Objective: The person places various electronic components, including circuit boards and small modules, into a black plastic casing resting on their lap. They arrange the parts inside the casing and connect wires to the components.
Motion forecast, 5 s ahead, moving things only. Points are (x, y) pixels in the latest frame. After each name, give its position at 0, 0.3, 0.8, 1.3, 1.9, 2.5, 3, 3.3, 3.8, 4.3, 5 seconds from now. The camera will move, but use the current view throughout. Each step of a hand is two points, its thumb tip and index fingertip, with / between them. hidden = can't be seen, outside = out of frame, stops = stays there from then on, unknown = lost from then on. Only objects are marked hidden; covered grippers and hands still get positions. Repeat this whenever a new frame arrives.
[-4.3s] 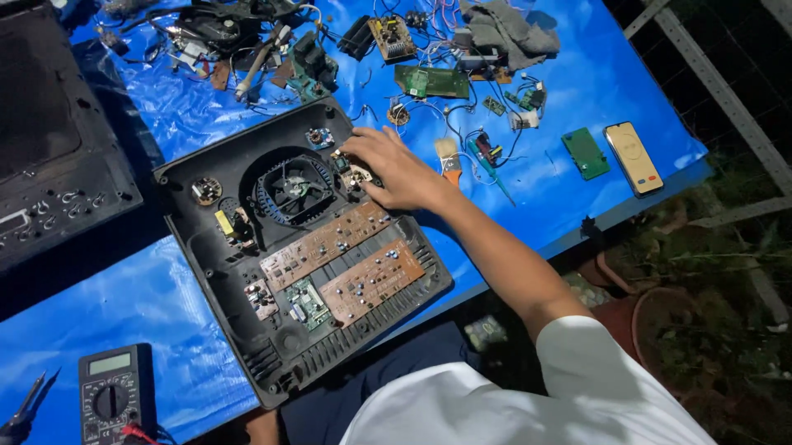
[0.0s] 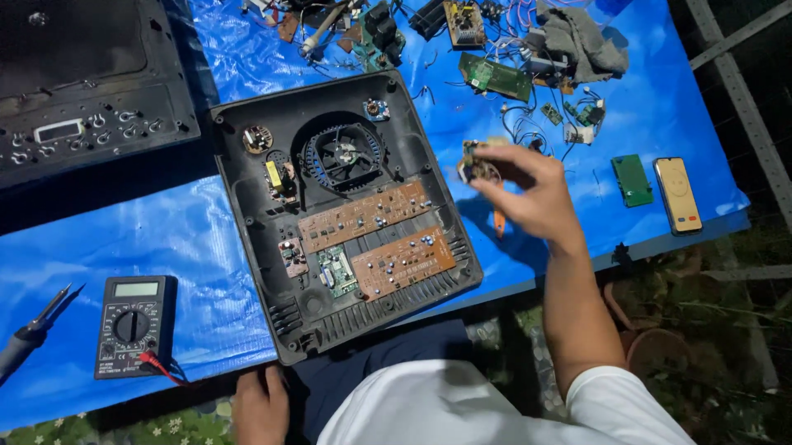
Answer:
small round circuit board with white wires: (478, 171) (415, 261) (344, 316) (319, 369) (324, 332) (311, 304) stops
left hand: (273, 372)/(263, 368) (270, 383)/(255, 349) (270, 383)/(268, 348) (294, 363)/(306, 369) (279, 355)/(290, 370) (253, 348)/(264, 348) (233, 351)/(246, 341) (208, 362)/(235, 364) (241, 365)/(237, 343) (302, 339)/(294, 303) (309, 337)/(302, 303)
right hand: (474, 190)/(474, 153) (425, 277)/(416, 241) (365, 330)/(347, 300) (344, 375)/(328, 349) (334, 357)/(317, 323) (319, 319)/(308, 293) (315, 313)/(305, 298) (321, 313)/(304, 293) (356, 279)/(345, 271) (350, 263)/(341, 257) (355, 267)/(332, 270)

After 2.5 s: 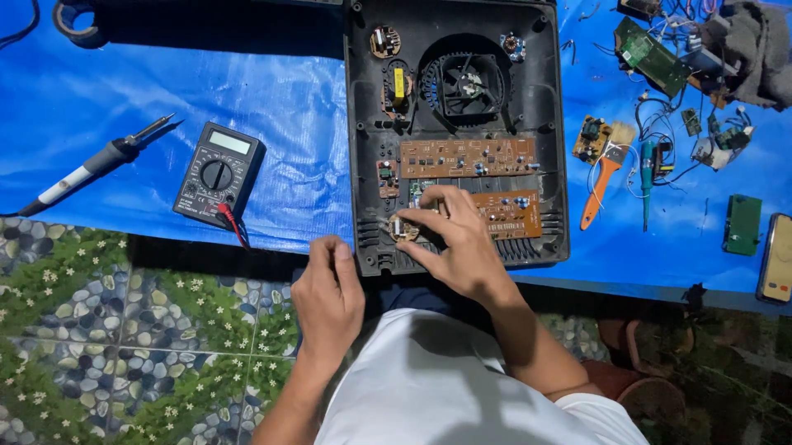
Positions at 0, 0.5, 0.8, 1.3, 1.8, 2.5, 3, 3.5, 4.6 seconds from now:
left hand: (340, 247)/(345, 251) (316, 242)/(326, 238) (288, 242)/(309, 254) (325, 258)/(323, 237) (389, 257)/(390, 220) (391, 258)/(391, 223) (389, 257)/(392, 223) stops
right hand: (400, 244)/(402, 216) (398, 237)/(394, 220) (403, 240)/(395, 214) (453, 221)/(445, 209) (453, 203)/(445, 193) (450, 209)/(427, 202) (464, 190)/(446, 175) (473, 183)/(449, 169) (526, 173)/(528, 136)

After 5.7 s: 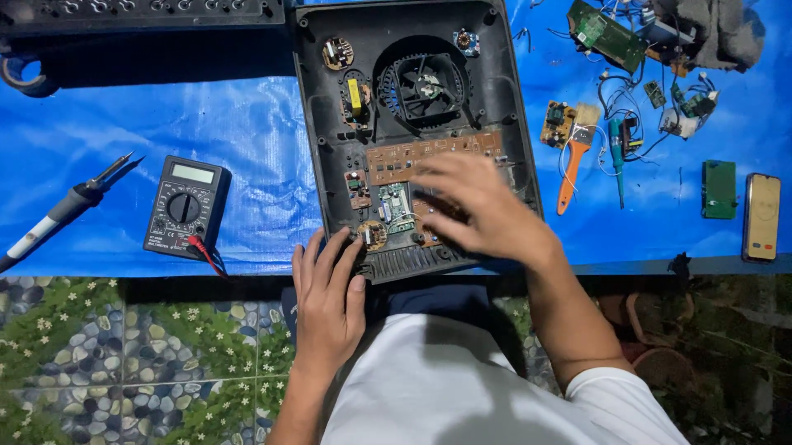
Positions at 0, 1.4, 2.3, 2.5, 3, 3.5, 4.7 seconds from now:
right hand: (426, 219)/(415, 177) (415, 226)/(406, 206) (413, 225)/(405, 225) (401, 228)/(391, 226) (381, 241)/(379, 236) (384, 221)/(375, 214) (377, 216)/(377, 212)

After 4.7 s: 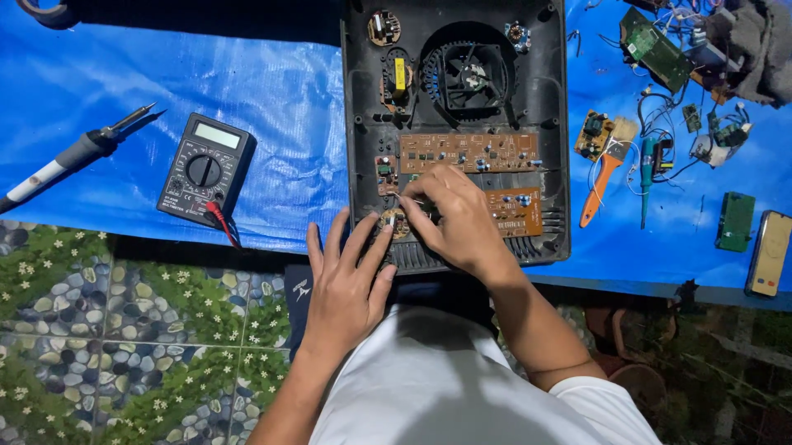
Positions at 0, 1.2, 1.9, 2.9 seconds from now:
left hand: (395, 264)/(393, 225) (388, 224)/(383, 179) (394, 214)/(399, 212) (379, 196)/(376, 173)

